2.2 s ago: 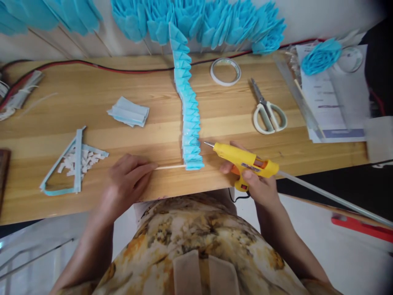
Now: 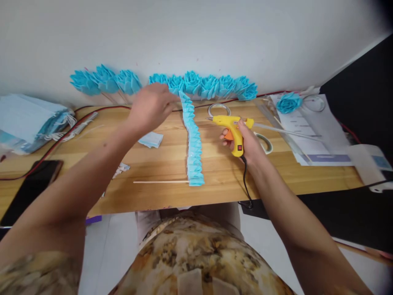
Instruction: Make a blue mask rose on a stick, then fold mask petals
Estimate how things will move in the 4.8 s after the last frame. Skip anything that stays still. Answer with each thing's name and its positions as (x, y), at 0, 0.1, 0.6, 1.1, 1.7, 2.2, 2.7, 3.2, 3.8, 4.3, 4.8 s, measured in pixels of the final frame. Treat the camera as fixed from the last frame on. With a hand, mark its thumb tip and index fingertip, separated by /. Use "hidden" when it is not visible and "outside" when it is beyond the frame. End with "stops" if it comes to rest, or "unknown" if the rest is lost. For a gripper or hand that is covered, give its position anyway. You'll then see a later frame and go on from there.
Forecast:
yellow hot glue gun: (233, 128) (234, 127) (233, 127) (233, 127) (229, 131) (228, 162) (224, 164) (222, 163) stops
left hand: (173, 102)/(177, 101) (177, 94)/(181, 92) (180, 86)/(181, 89) (183, 79)/(178, 78) (185, 148)/(182, 146) (165, 181)/(165, 178) (164, 180)/(166, 177) (164, 180)/(166, 178) (164, 180)/(166, 178) (163, 179)/(162, 180) (163, 178)/(162, 182)
right hand: (238, 117)/(228, 125) (237, 118)/(228, 125) (242, 115)/(228, 125) (240, 117)/(227, 126) (231, 123)/(223, 133) (225, 162)/(216, 165) (217, 167)/(215, 174) (215, 168)/(217, 179) (214, 169)/(211, 171) (214, 168)/(211, 170) (212, 171)/(207, 160)

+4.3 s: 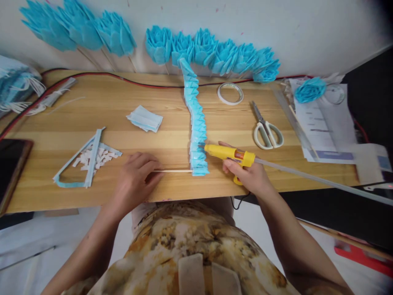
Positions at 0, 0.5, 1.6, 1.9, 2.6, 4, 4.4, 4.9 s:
yellow hot glue gun: (230, 154) (228, 155) (231, 155) (264, 151) (241, 149) (233, 149) (230, 148) (276, 142)
left hand: (162, 170)/(161, 170) (162, 169)/(160, 172) (186, 137)/(194, 140) (187, 138)/(194, 140) (185, 138)/(197, 140) (185, 139)/(194, 141) (186, 140)/(194, 140) (183, 139)/(195, 140)
right hand: (221, 161)/(216, 162) (220, 164)/(214, 151) (224, 162)/(217, 146) (257, 152)/(242, 151) (234, 150)/(229, 162) (224, 155)/(229, 165) (221, 154)/(216, 148) (279, 141)/(260, 146)

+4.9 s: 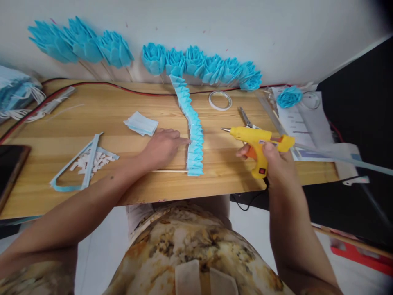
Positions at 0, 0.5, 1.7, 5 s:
yellow hot glue gun: (259, 143) (249, 146) (331, 147) (255, 126)
left hand: (178, 142)/(189, 143) (178, 136)/(185, 137) (217, 152)/(216, 154) unknown
right hand: (261, 141)/(247, 146) (252, 142)/(238, 146) (360, 141)/(318, 137) (253, 143)/(257, 135)

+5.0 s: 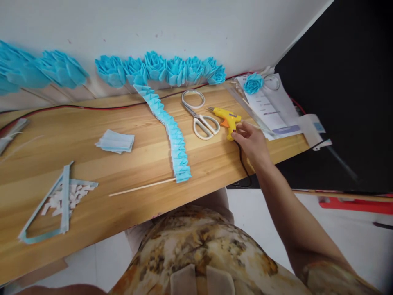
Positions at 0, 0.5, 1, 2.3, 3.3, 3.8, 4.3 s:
thin wooden stick: (143, 187) (143, 187) (143, 187) (153, 183) stops
right hand: (231, 134)/(233, 126) (229, 135)/(225, 129) (206, 140)/(202, 131) (201, 160)/(193, 162) stops

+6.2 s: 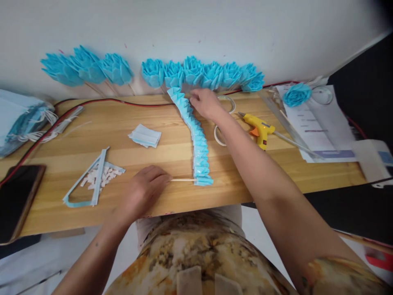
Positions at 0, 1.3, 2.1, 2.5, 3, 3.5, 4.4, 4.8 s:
strip of folded blue mask petals: (195, 129) (197, 112) (195, 111) stops
thin wooden stick: (173, 179) (170, 169) stops
left hand: (167, 181)/(172, 180) (165, 170)/(169, 169) (162, 169)/(166, 168) (162, 169)/(166, 168) (162, 170)/(167, 169) (162, 171)/(167, 169) (161, 170)/(168, 166) (161, 171)/(167, 170)
right hand: (189, 98)/(187, 101) (201, 80)/(201, 83) stops

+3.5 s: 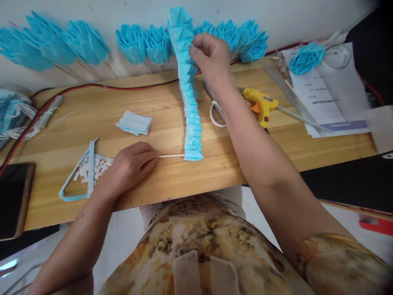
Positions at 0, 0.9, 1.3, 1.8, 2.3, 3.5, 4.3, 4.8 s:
strip of folded blue mask petals: (187, 87) (187, 86) (188, 87) (188, 88) (190, 91) (187, 108) (190, 106) (191, 108)
right hand: (191, 50)/(189, 53) (191, 50)/(187, 52) (190, 50)/(188, 52) (188, 51)/(188, 51) (190, 55)/(183, 47) (194, 160)/(193, 153) (194, 156)/(194, 149) (211, 146)/(204, 138)

